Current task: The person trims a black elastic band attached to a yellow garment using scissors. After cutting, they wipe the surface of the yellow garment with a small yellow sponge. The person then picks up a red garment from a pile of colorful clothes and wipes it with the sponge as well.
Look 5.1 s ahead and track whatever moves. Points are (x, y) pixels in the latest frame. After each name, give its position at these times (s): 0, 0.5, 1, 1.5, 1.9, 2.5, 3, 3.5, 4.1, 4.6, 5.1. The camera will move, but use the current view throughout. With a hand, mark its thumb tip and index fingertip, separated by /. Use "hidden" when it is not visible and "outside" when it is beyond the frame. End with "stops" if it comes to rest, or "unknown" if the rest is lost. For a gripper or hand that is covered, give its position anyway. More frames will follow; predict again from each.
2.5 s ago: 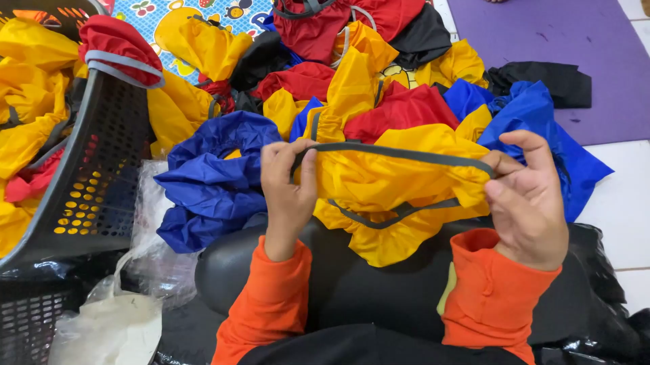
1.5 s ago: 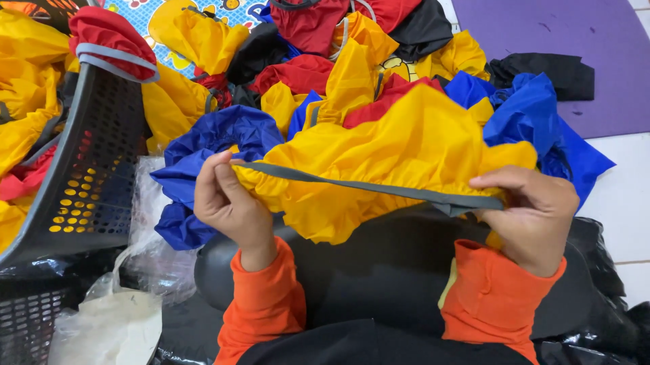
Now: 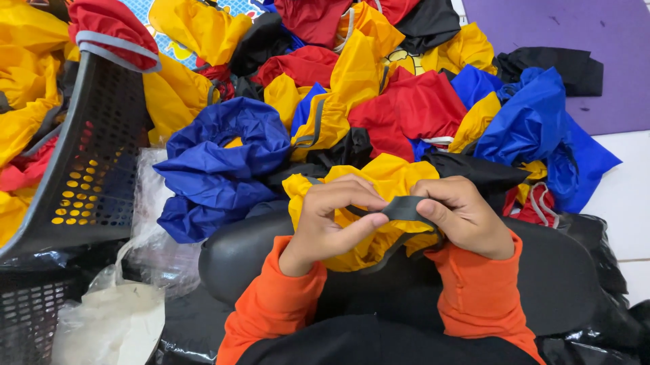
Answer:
yellow garment with dark elastic band: (374, 208) (360, 213) (362, 213) (386, 194) (390, 195) (384, 202) (390, 199) (339, 198) (438, 177) (390, 220) (388, 322)
left hand: (386, 219)/(387, 208) (376, 213)/(380, 218) (386, 227)/(381, 206) (360, 192)/(357, 188) (295, 168)/(295, 166) (287, 160)/(294, 179) (298, 152)/(301, 173) (326, 151)/(331, 151) (338, 249)/(354, 243) (398, 270)/(411, 246) outside
right hand: (414, 194)/(424, 223) (399, 193)/(408, 222) (404, 191)/(413, 216) (463, 176)/(469, 178) (494, 189)/(482, 180) (492, 163)/(481, 190) (506, 146)/(478, 156) (378, 183)/(378, 164) (529, 148)/(554, 116) (418, 254)/(415, 235) (512, 283)/(541, 302)

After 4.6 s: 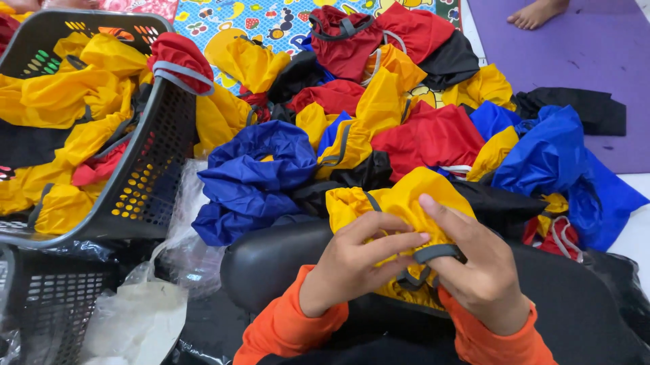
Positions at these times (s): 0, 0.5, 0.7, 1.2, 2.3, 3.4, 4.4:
yellow garment with dark elastic band: (404, 218) (398, 295) (440, 332) (392, 262) (395, 206) (378, 162) (395, 165)
left hand: (410, 262)/(422, 240) outside outside (336, 280)/(331, 200) (407, 188)/(407, 162) (347, 165)/(352, 161) (363, 162)/(363, 157)
right hand: (428, 249)/(426, 233) (515, 283)/(538, 294) (541, 304)/(560, 294) (447, 238)/(444, 208) (436, 163)/(428, 165) (449, 156)/(448, 148) (445, 210)/(461, 190)

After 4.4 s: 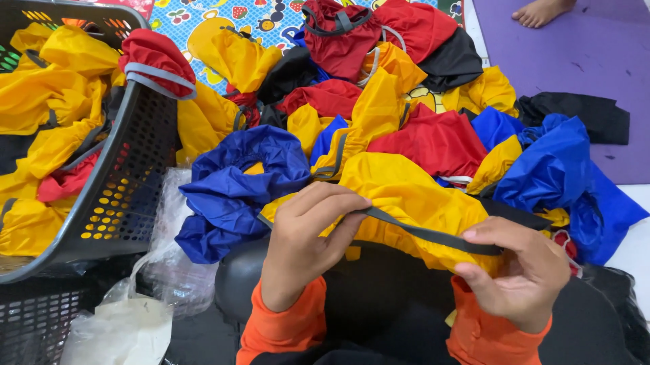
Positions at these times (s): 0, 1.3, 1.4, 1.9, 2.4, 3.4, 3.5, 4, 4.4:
yellow garment with dark elastic band: (401, 208) (387, 213) (389, 219) (375, 213) (346, 227) outside outside outside (384, 357)
left hand: (365, 208)/(366, 204) (401, 248)/(405, 237) (384, 230)/(381, 222) (334, 184)/(334, 173) (237, 354)/(258, 325) (160, 350)/(171, 355) (162, 351)/(172, 360) outside (259, 304)/(247, 290)
right hand: (457, 260)/(474, 236) (427, 252)/(466, 216) (420, 258)/(444, 210) (426, 251)/(425, 221) (398, 191)/(421, 197) (477, 287)/(461, 304) (479, 293)/(466, 315) (463, 361)/outside outside

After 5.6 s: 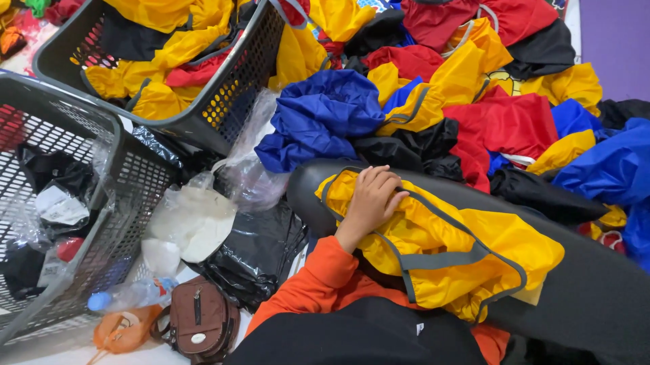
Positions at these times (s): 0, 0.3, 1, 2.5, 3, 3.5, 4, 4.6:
yellow garment with dark elastic band: (442, 243) (451, 244) (452, 227) (451, 196) (451, 197) (450, 198) (449, 195) (448, 192)
black-handled scissors: hidden hidden (624, 282) (513, 154) (498, 156) (491, 162) (483, 168) (500, 169)
left hand: (407, 193)/(401, 187) (408, 203)/(404, 194) (441, 160)/(446, 156) (461, 151)/(462, 137) (464, 135)/(463, 130) (458, 136)/(458, 128) (458, 138)/(461, 130) (452, 129)/(453, 121)

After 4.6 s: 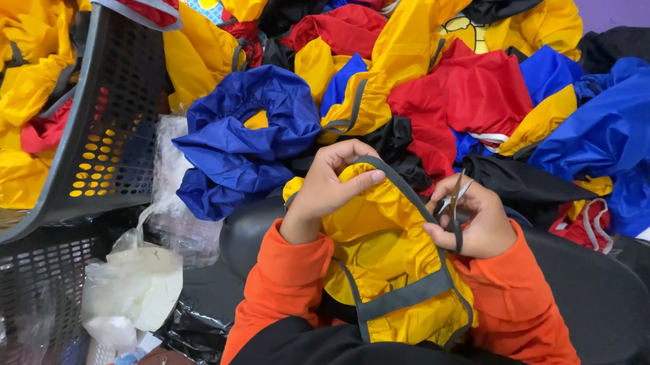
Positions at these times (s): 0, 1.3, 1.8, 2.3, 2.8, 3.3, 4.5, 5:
yellow garment with dark elastic band: (391, 259) (390, 245) (381, 253) (382, 260) (401, 258) (400, 244) (403, 247) (394, 253)
black-handled scissors: (455, 206) (446, 224) (462, 216) (475, 208) (475, 196) (472, 254) (468, 255) (459, 232)
left hand: (381, 176)/(382, 162) (414, 255)/(431, 202) (421, 239)/(420, 226) (424, 251)/(431, 238) (423, 241)/(429, 231) (419, 239)/(414, 229) (417, 244)/(414, 232) (418, 241)/(424, 227)
right hand: (423, 229)/(432, 196) (427, 244)/(435, 226) (428, 234)/(438, 213) (436, 235)/(451, 211) (439, 235)/(444, 203) (461, 296)/(471, 253) (467, 312)/(464, 254) (421, 240)/(428, 218)

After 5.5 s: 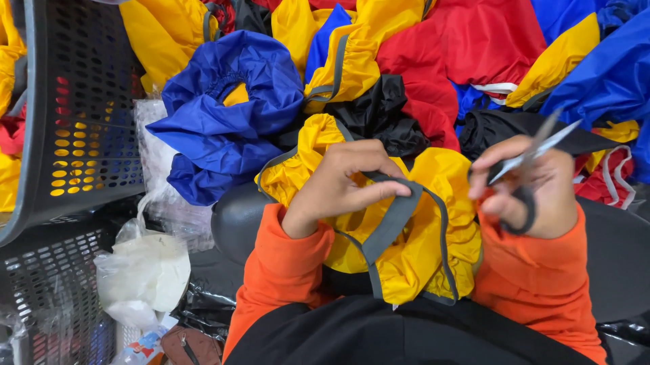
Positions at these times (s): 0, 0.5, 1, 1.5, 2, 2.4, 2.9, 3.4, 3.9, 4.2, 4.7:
yellow garment with dark elastic band: (386, 218) (386, 210) (398, 210) (403, 212) (404, 210) (402, 211) (403, 210) (387, 212) stops
black-handled scissors: (526, 162) (466, 179) (540, 164) (571, 160) (554, 162) (557, 150) (568, 138) (459, 203) (444, 210) (441, 211) (437, 213)
left hand: (406, 192)/(408, 185) (387, 152)/(381, 167) (387, 161)/(361, 185) (389, 163)/(380, 185) (405, 178)/(408, 165) (394, 182)/(382, 200) (398, 184)/(364, 201) (390, 178)/(356, 195) (402, 188)/(377, 204) (407, 189)/(369, 205) (403, 185)/(362, 199)
right hand: (484, 204)/(479, 165) (425, 192)/(456, 174) (492, 195)/(494, 175) (517, 186)/(522, 168) (501, 187)/(507, 165) (504, 170)/(516, 151) (510, 158)/(526, 138) (429, 231)/(458, 185) (436, 233)/(458, 198) (431, 228)/(455, 208) (433, 225)/(451, 206)

